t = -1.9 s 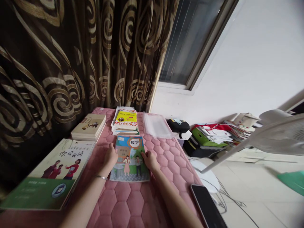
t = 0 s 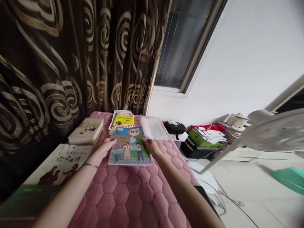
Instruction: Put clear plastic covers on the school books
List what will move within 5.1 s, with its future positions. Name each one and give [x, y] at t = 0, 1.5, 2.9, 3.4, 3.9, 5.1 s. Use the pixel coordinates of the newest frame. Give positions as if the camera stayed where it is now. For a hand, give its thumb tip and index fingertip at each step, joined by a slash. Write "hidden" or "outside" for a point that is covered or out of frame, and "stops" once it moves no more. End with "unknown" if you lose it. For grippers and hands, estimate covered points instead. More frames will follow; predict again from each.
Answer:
blue math textbook: [130, 146] [126, 155] stops
left hand: [120, 137]/[118, 139] [114, 148]/[114, 148] [132, 171]/[133, 175] stops
right hand: [142, 139]/[144, 145] [138, 151]/[142, 157] [141, 167]/[141, 171] [141, 167]/[141, 170] [140, 168]/[140, 167] [141, 169]/[139, 166]

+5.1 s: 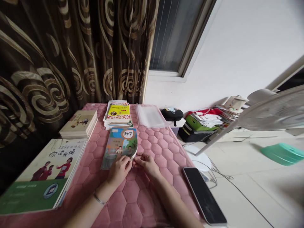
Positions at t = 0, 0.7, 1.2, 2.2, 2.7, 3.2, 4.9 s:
blue math textbook: [121, 148] [122, 148] [122, 149] [123, 149] [123, 147] [124, 139] [88, 160]
left hand: [130, 161]/[130, 165] [106, 158]/[109, 153] [103, 166]/[109, 164] [110, 150]/[110, 144] [114, 140]/[113, 141] [113, 133]/[111, 135] unknown
right hand: [136, 158]/[135, 155] [140, 163]/[139, 159] [139, 169]/[137, 167] [132, 148]/[134, 143] [134, 142]/[137, 142] [135, 132]/[138, 139] [104, 148]/[111, 153]

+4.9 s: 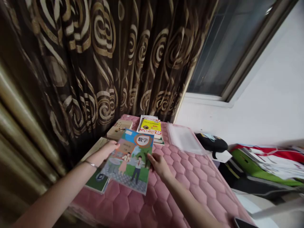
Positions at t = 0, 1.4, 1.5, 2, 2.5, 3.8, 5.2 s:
blue math textbook: [129, 160] [99, 164] [99, 164] [100, 165] [98, 164] [98, 160] [98, 160]
clear plastic book cover: hidden hidden hidden hidden hidden [182, 140] [167, 174]
right hand: [146, 153]/[149, 161] [114, 160]/[114, 164] [114, 160]/[114, 164] [114, 160]/[114, 164] [120, 166]/[119, 171] [179, 144]/[178, 139] [185, 165]/[184, 166]

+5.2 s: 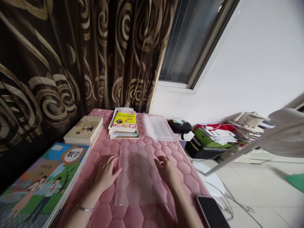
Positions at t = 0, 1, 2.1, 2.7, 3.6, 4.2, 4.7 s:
clear plastic book cover: [139, 173] [134, 171] [132, 172] [133, 173] [132, 172] [130, 171] [128, 171]
left hand: [118, 167]/[117, 158] [120, 167]/[119, 169] [92, 170]/[93, 167] [118, 175]/[122, 164] [141, 178]/[142, 164] [112, 168]/[114, 157] [114, 169]/[115, 158]
right hand: [156, 159]/[156, 159] [143, 165]/[140, 163] [166, 165]/[166, 170] [157, 169]/[155, 161] [153, 170]/[151, 161] [146, 169]/[147, 158] [128, 131]/[128, 129]

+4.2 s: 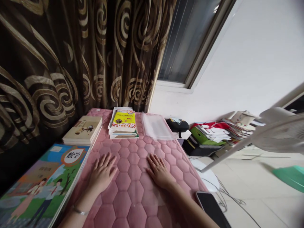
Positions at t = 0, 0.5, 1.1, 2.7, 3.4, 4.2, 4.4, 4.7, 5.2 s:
yellow book with red and white patterned borders: [124, 118] [123, 119] [124, 120] [124, 130] [127, 135] [157, 159] [154, 165] [154, 170] [153, 170]
left hand: [113, 168]/[115, 157] [115, 170]/[116, 158] [114, 170]/[117, 158] [115, 170]/[116, 159] [106, 156]/[112, 153] [144, 171]/[136, 174] [142, 176]/[135, 179] [141, 183]/[135, 186] [140, 184]/[137, 183]
right hand: [146, 169]/[147, 157] [129, 131]/[128, 129] [122, 129]/[119, 126] [132, 130]/[132, 132] [137, 134]/[137, 134] [168, 155]/[165, 157] [166, 160]/[163, 163] [164, 164]/[163, 168] [163, 165]/[168, 174]

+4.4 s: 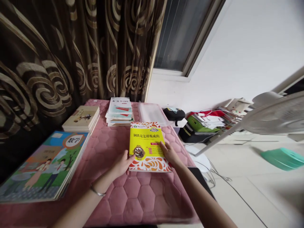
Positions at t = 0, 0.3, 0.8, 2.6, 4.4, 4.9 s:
yellow book with red and white patterned borders: [147, 145] [147, 149] [146, 150] [147, 152] hidden hidden
left hand: [137, 155]/[130, 158] [135, 161]/[130, 163] [135, 162]/[132, 161] unknown
right hand: [158, 142]/[157, 145] [157, 146]/[156, 149] [156, 147]/[160, 153] [159, 148]/[159, 151] unknown

